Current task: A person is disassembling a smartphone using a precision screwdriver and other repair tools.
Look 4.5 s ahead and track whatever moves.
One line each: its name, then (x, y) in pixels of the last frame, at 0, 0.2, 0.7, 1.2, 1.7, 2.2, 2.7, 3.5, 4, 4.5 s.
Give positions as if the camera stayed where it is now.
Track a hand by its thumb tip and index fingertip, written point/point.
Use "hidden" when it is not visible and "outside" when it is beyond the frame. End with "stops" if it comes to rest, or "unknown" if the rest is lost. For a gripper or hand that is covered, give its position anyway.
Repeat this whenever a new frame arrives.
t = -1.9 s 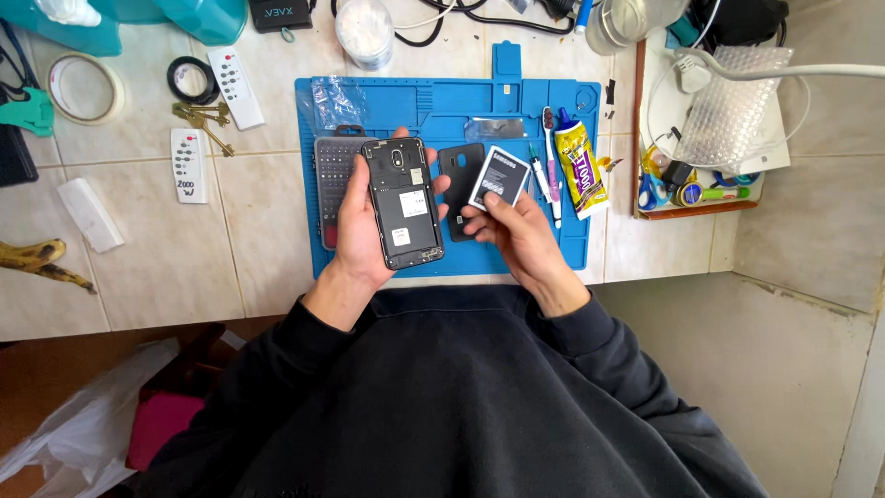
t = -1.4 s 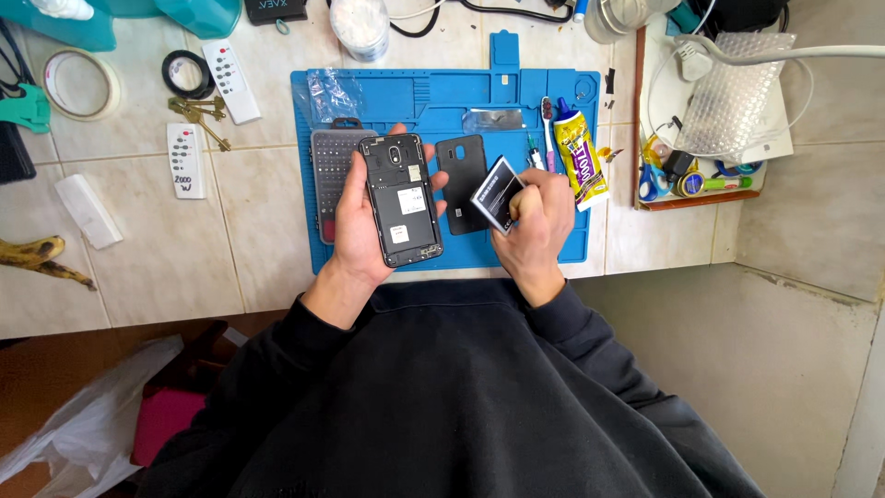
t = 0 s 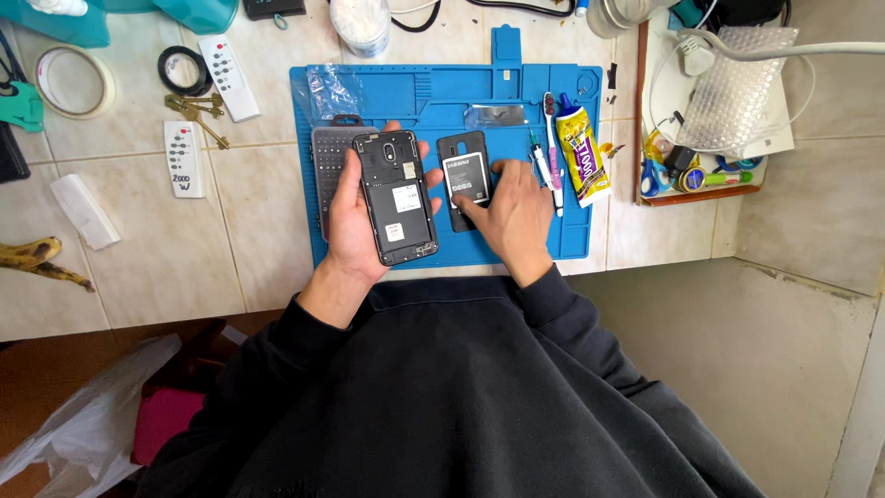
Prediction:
black smartphone with open back: (397, 196) (399, 196) (392, 200) (390, 196) (395, 193) (402, 196) (398, 193) (400, 199) (406, 197) (457, 197)
Samsung phone battery: (466, 178) (464, 178) (472, 172) (445, 123) (436, 123) (442, 127) (448, 105) (444, 93) stops
black phone back cover: (465, 174) (462, 174) (464, 133) (426, 96) stops
left hand: (349, 151)/(395, 126) (351, 151)/(397, 126) (347, 155)/(390, 131) (342, 153)/(385, 129) (349, 149)/(390, 124) (359, 151)/(400, 128) (353, 150)/(395, 125) (358, 153)/(399, 129) (364, 153)/(402, 130) (428, 155)/(457, 136)
right hand: (457, 201)/(498, 171) (457, 202)/(496, 168) (480, 174)/(491, 143) (463, 95)/(462, 85) (440, 155)/(436, 104) (440, 155)/(448, 107) (443, 134)/(442, 82) (440, 128)/(434, 68) (531, 109)/(544, 88) (487, 213)/(476, 217)

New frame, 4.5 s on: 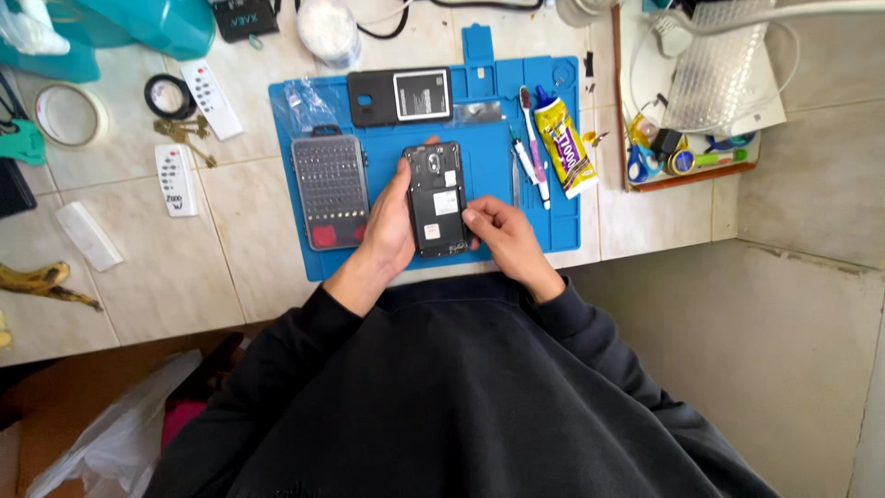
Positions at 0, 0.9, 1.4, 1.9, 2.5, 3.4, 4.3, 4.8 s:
black smartphone with open back: (437, 199) (468, 228) (463, 201) (454, 208) (452, 204) (460, 203) (465, 188) (465, 188)
screwdriver kit case with clear lids: (330, 191) (330, 191) (330, 191) (330, 191) (330, 191) (330, 191) (334, 193) (386, 201)
small syringe with teal tip: (524, 159) (524, 159) (524, 159) (524, 159) (524, 159) (504, 175) stops
left hand: (403, 160)/(431, 139) (427, 209)/(473, 208) (428, 205)/(457, 184) (434, 217)/(425, 184) (436, 228)/(422, 183) (461, 240)/(453, 208) (351, 220)/(283, 175) (342, 230)/(334, 191)
right hand: (469, 212)/(458, 217) (505, 213)/(503, 299) (503, 215)/(508, 236) (475, 225)/(486, 247) (514, 199)/(530, 189) (523, 204)/(539, 199) (393, 230)/(391, 211) (396, 207)/(412, 203)

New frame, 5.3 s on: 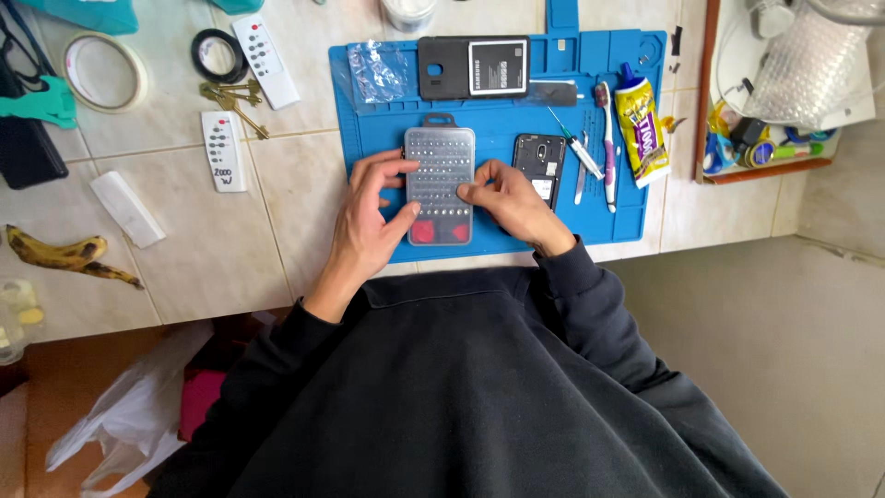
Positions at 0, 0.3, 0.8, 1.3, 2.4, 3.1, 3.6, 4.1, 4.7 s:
left hand: (413, 206)/(413, 166) (415, 205)/(412, 166) (399, 207)/(359, 162) (406, 227)/(398, 187) (439, 223)/(427, 164) (439, 225)/(427, 166) (462, 249)/(413, 156) (363, 232)/(358, 181) (370, 237)/(366, 182)
right hand: (461, 188)/(474, 190) (458, 188)/(474, 189) (443, 266)/(409, 222) (489, 216)/(483, 199) (468, 201)/(477, 193) (459, 198)/(478, 193) (469, 245)/(462, 207) (481, 193)/(473, 180) (442, 193)/(450, 195)

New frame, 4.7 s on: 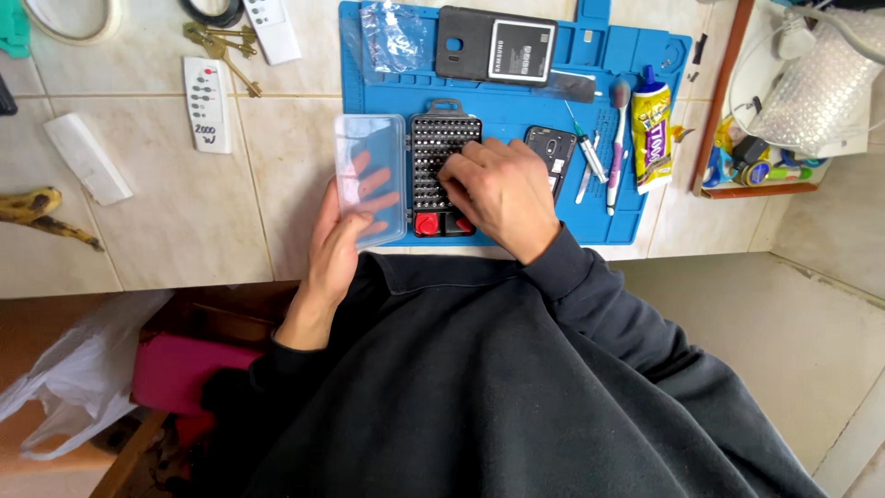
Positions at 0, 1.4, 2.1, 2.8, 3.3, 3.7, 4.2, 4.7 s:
left hand: (365, 217)/(365, 157) (450, 218)/(461, 174) (473, 218)/(453, 141) (403, 196)/(393, 133) (400, 182)/(400, 130) (416, 188)/(396, 145) (319, 165)/(341, 132) (365, 180)/(350, 135)
right hand: (446, 178)/(454, 182) (481, 182)/(486, 190) (476, 168)/(476, 170) (466, 195)/(450, 214) (460, 184)/(474, 183) (456, 176)/(474, 181) (420, 227)/(441, 205) (423, 235)/(438, 225)

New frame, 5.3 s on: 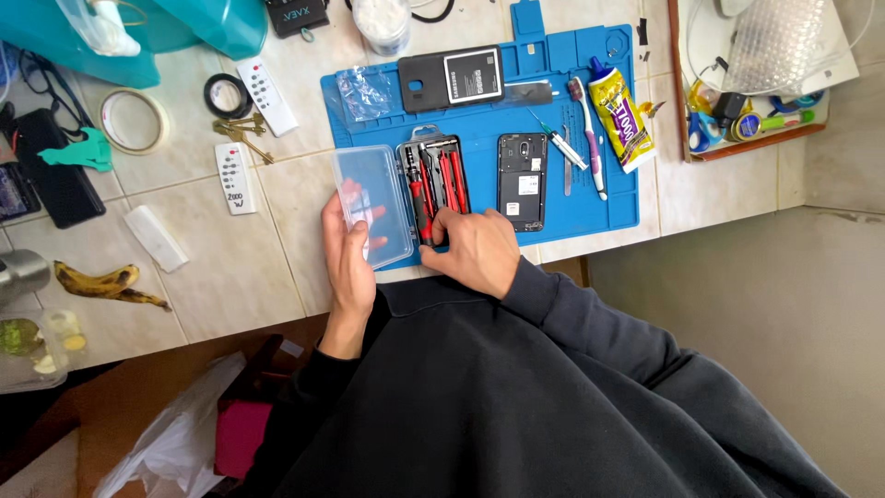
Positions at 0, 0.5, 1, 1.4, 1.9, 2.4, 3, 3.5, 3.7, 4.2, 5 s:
screwdriver kit case with clear lids: (433, 190) (430, 190) (430, 190) (430, 190) (384, 182) stops
red and black precision screwdriver: (418, 198) (416, 199) (549, 182) (546, 178) (479, 186) (439, 199) (439, 199) (443, 191) (444, 188) (449, 179) (480, 210)
left hand: (363, 222)/(349, 185) (359, 225)/(342, 185) (473, 237)/(470, 184) (464, 238)/(479, 175) (435, 236)/(435, 210) (652, 346)/(620, 343) (642, 133)/(653, 132) (511, 57)/(491, 73) (462, 157)/(460, 145) (486, 228)/(464, 188) (465, 228)/(465, 206)
right hand: (418, 247)/(443, 242) (439, 242)/(443, 241) (512, 227)/(518, 221) (515, 206)/(517, 221) (470, 209)/(504, 234) (531, 46)/(535, 79) (469, 306)/(470, 298) (534, 446)/(557, 425) (525, 290)/(523, 295) (561, 239)/(558, 220) (560, 241)/(550, 215)

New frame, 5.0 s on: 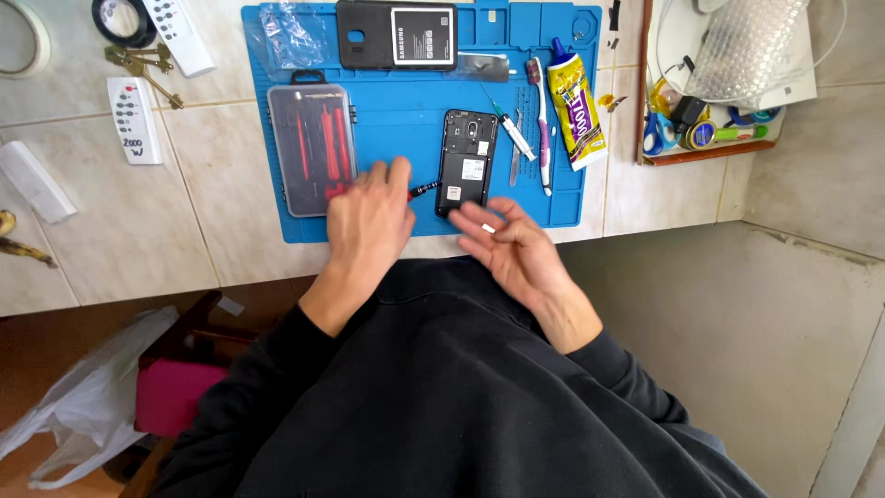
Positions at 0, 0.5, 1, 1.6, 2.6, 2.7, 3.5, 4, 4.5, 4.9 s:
black smartphone with open back: (466, 163) (466, 163) (466, 163) (466, 163) (466, 163) (466, 163) (466, 163) (465, 167) (443, 158) (430, 144)
red and black precision screwdriver: (412, 192) (472, 196) (466, 195) (437, 183) (495, 188) (497, 182) (512, 154) (504, 152) (505, 154) (490, 185)
small metal screwdriver bit: (488, 228) (492, 211) (496, 188) (474, 196) (494, 181) (494, 173) (489, 97) (477, 96) (477, 101) hidden
left hand: (398, 208)/(398, 185) (503, 192)/(488, 180) (503, 195)/(484, 178) (477, 192)/(459, 206) (490, 185)/(492, 216) (490, 178)/(491, 205) (455, 175)/(434, 139) (451, 178)/(438, 153) (428, 172)/(422, 164) (413, 161)/(410, 151)
right hand: (495, 234)/(488, 206) (582, 143)/(520, 123) (562, 207)/(510, 128) (476, 204)/(476, 195) (501, 173)/(505, 177) (502, 170)/(503, 171) (512, 185)/(495, 187) (506, 182)/(491, 184) (516, 182)/(495, 183) (495, 207)/(496, 186)

